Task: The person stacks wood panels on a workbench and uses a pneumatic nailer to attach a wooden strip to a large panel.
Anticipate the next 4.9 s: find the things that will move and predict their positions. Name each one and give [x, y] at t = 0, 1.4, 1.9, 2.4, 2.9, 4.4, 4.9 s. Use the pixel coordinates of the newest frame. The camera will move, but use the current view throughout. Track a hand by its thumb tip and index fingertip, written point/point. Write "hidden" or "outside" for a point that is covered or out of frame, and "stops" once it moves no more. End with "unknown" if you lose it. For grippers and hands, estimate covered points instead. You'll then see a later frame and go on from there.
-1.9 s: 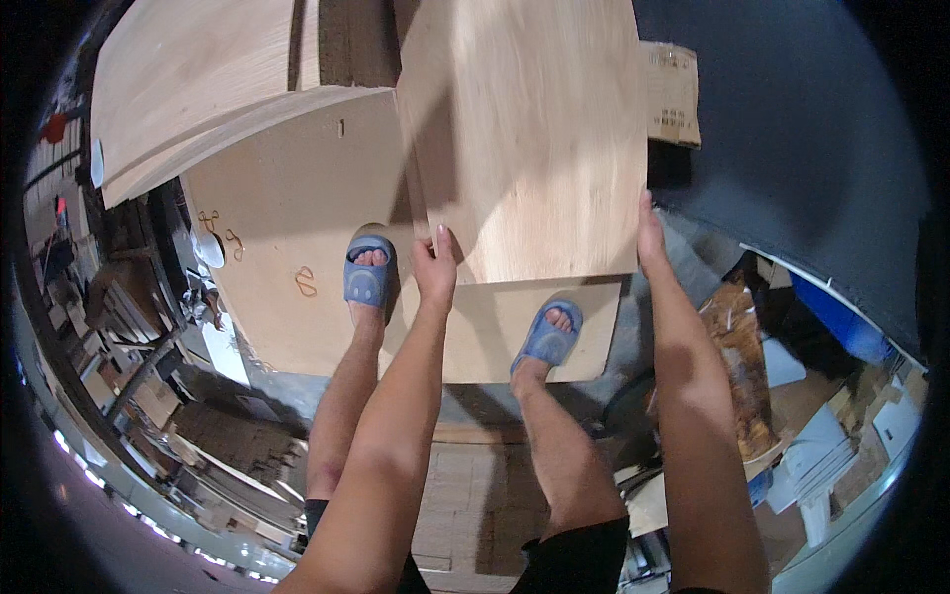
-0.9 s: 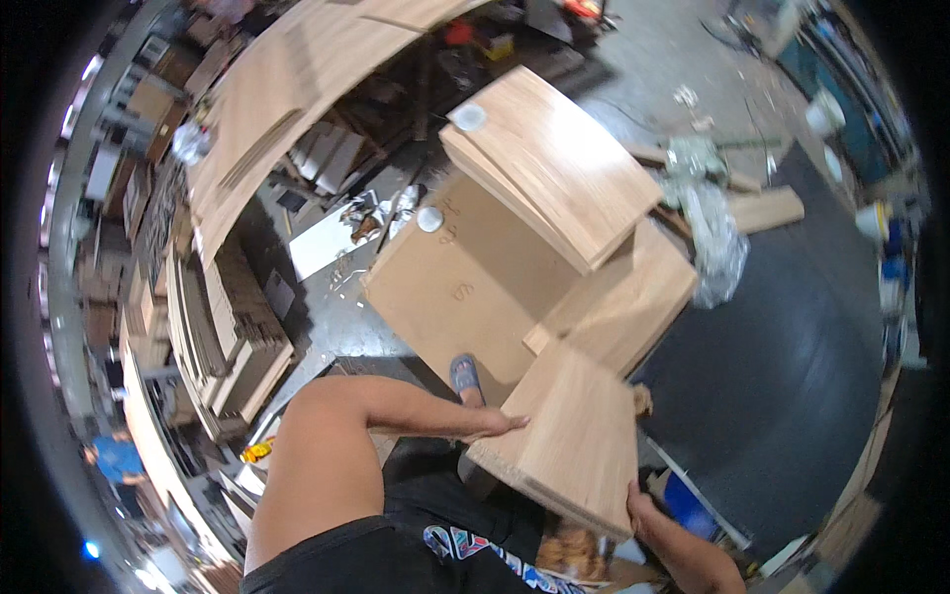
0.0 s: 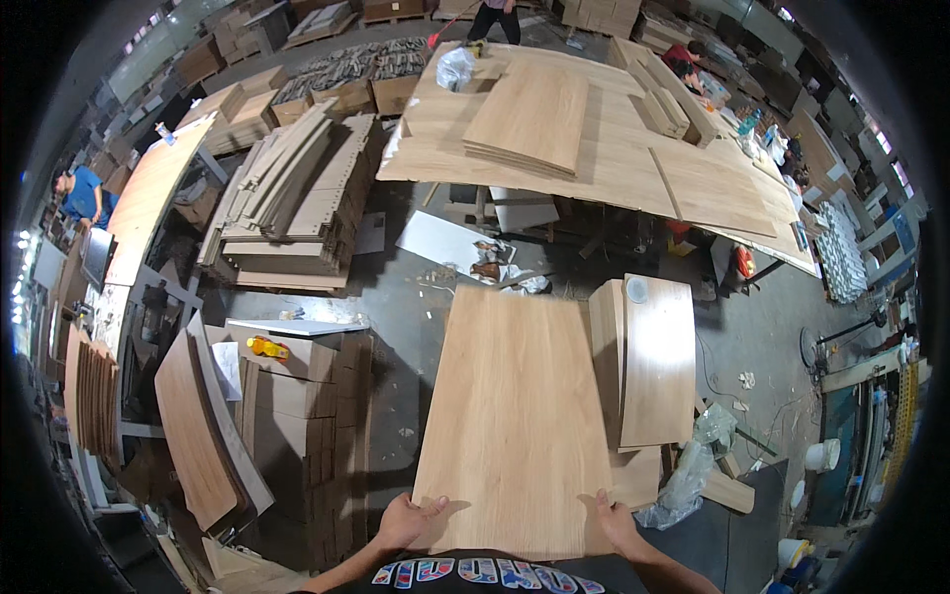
light wood panels: [515, 408] [536, 115] [539, 102] [526, 99] stops
light wood panels: [635, 475] [635, 475] [635, 475] [635, 475] [635, 475] [592, 474] [582, 483]
left hand: [445, 500]/[425, 510] [498, 188]/[485, 198] [499, 125]/[492, 132] [483, 148]/[476, 153] [442, 218]/[435, 204] [533, 450]/[531, 433] [539, 460]/[533, 448]
right hand: [598, 494]/[596, 504] [602, 202]/[612, 229] [587, 149]/[596, 170] [569, 172]/[575, 188] [550, 289]/[547, 300] [525, 515]/[527, 523] [536, 524]/[528, 530]

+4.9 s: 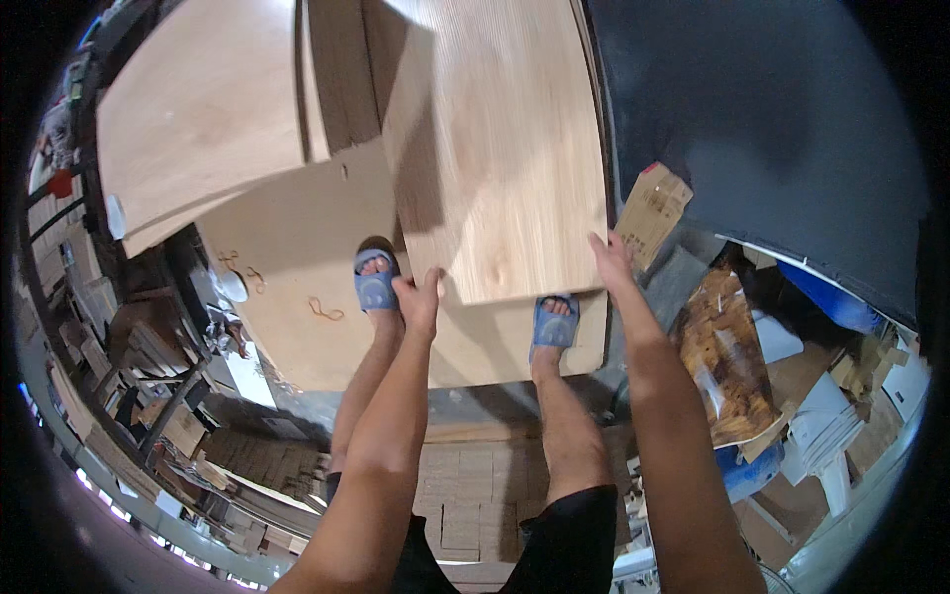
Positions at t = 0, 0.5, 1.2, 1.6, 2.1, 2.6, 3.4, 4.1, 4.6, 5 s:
light wood panels: [497, 141] [697, 572] outside hidden hidden [118, 546] [97, 447] [93, 430] [96, 437] [96, 437]
left hand: [439, 268]/[420, 276] [407, 446]/[409, 448] outside outside outside [185, 588]/[190, 582] [165, 494]/[165, 495] [164, 483]/[167, 485] [168, 490]/[171, 500] [187, 443]/[179, 432]
right hand: [594, 240]/[607, 240] [805, 281]/[784, 300] outside unknown

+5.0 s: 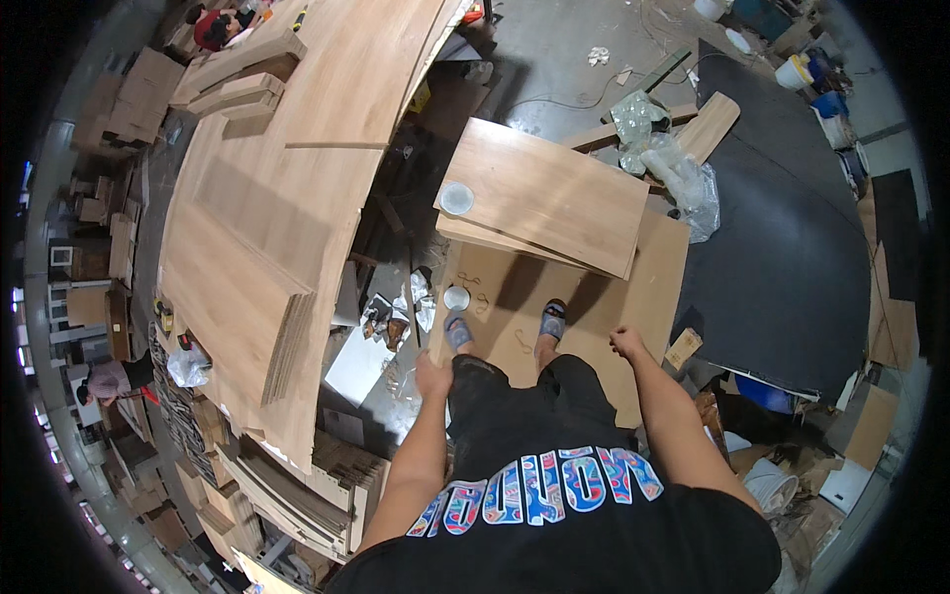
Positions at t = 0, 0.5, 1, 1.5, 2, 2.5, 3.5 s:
round whitish plastic lid: [456, 198] [456, 198] [422, 268] [387, 287] stops
left hand: [447, 359]/[425, 351] [489, 239]/[483, 217] [436, 243]/[415, 240] [526, 296]/[519, 299] [599, 276]/[596, 287] [601, 288]/[598, 298] [606, 286]/[599, 294]
right hand: [610, 333]/[610, 337] [631, 296]/[640, 293] [572, 203]/[588, 187] [452, 248]/[442, 241] [626, 195]/[634, 176] [623, 210]/[625, 188] [569, 215]/[569, 215]

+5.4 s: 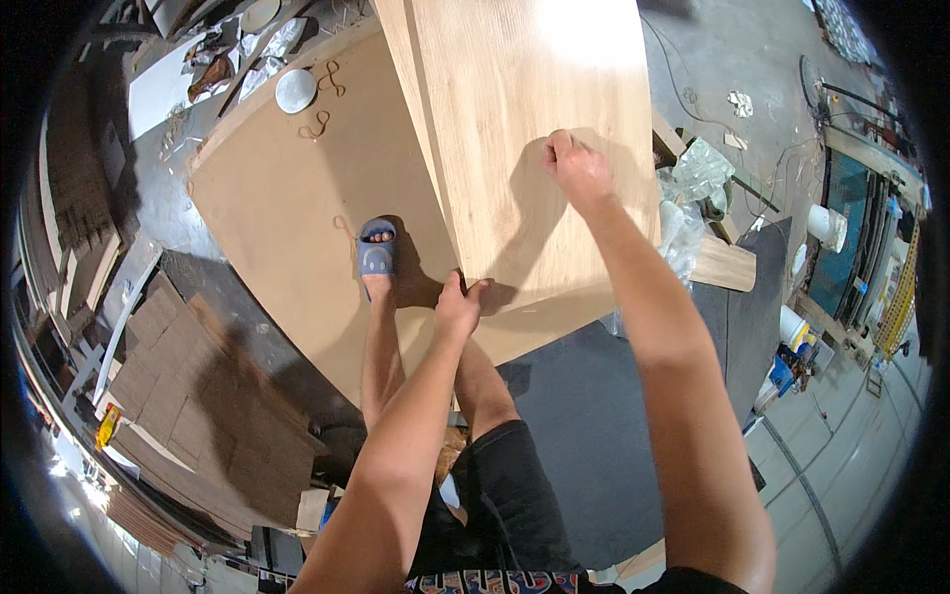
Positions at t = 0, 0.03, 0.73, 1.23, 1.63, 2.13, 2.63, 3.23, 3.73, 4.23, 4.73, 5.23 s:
light wood panels: [531, 111] [530, 111] [530, 127] [532, 112] [518, 112] [526, 107] [505, 142] [486, 310] [278, 576] [145, 504] hidden hidden
left hand: [480, 282]/[464, 278] [479, 282]/[464, 278] [478, 279]/[464, 269] [477, 279]/[464, 270] [483, 278]/[473, 272] [461, 277]/[453, 271] [457, 309]/[432, 295] [337, 420]/[344, 397] [247, 540]/[270, 519] [244, 568]/[262, 554] unknown
right hand: [549, 152]/[558, 150] [548, 152]/[557, 150] [576, 178]/[582, 161] [549, 152]/[554, 146] [607, 108]/[616, 107] [607, 235]/[633, 224] [587, 269]/[615, 247] [627, 399]/[629, 354] outside unknown

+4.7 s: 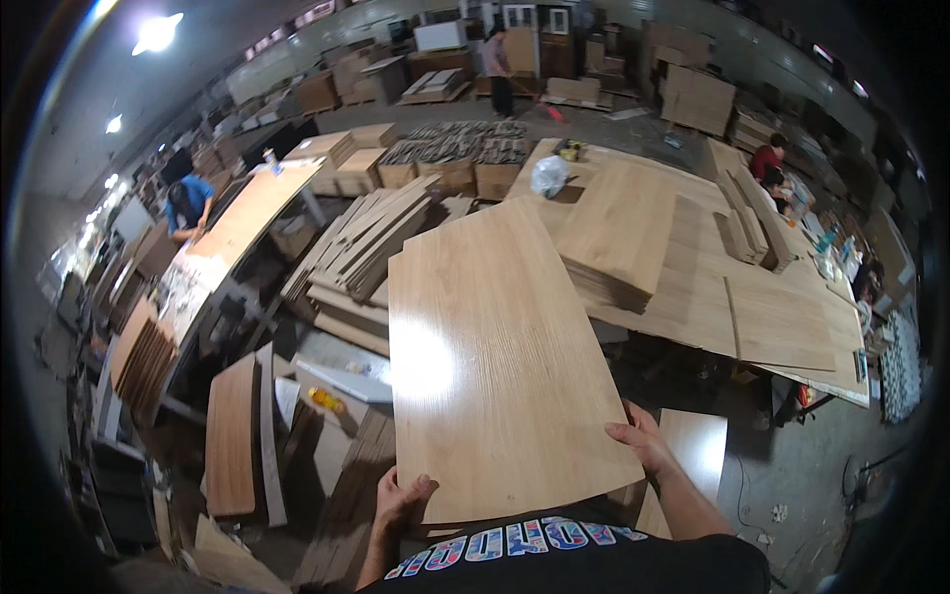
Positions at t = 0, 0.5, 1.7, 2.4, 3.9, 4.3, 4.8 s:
light wood panels: [497, 356] [614, 284] [622, 227] [628, 229] [623, 225] stops
left hand: [430, 478]/[424, 470] [527, 348]/[520, 346] [555, 297]/[541, 269] [551, 292]/[542, 290] [546, 267]/[539, 252] [544, 337]/[541, 325] [558, 450]/[554, 447]
right hand: [606, 429]/[603, 404] [682, 380]/[679, 369] [640, 339]/[661, 329] [646, 337]/[660, 329] [643, 313]/[653, 314] [603, 429]/[608, 429] [614, 572]/[606, 578]

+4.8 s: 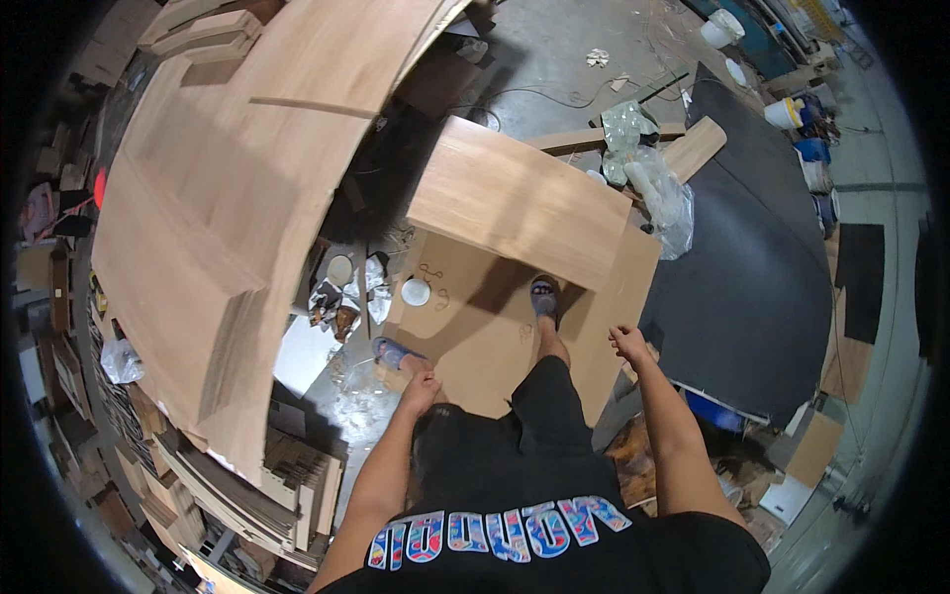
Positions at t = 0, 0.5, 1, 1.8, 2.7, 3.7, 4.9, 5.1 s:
light wood panels: [520, 200] [512, 204] [528, 220] [510, 265] [637, 357] [453, 428] [168, 327] [158, 291]
left hand: [440, 379]/[434, 375] [524, 294]/[523, 298] [555, 269]/[544, 271] [492, 337]/[490, 343] [613, 380]/[586, 380] [416, 555]/[398, 515] [197, 446]/[205, 435] [179, 408]/[189, 397]
right hand: [608, 328]/[610, 329] [608, 208]/[620, 185] [614, 208]/[615, 191] [576, 305]/[583, 291] [667, 283]/[658, 298] [644, 361]/[595, 332] [238, 289]/[246, 286] [241, 265]/[246, 260]

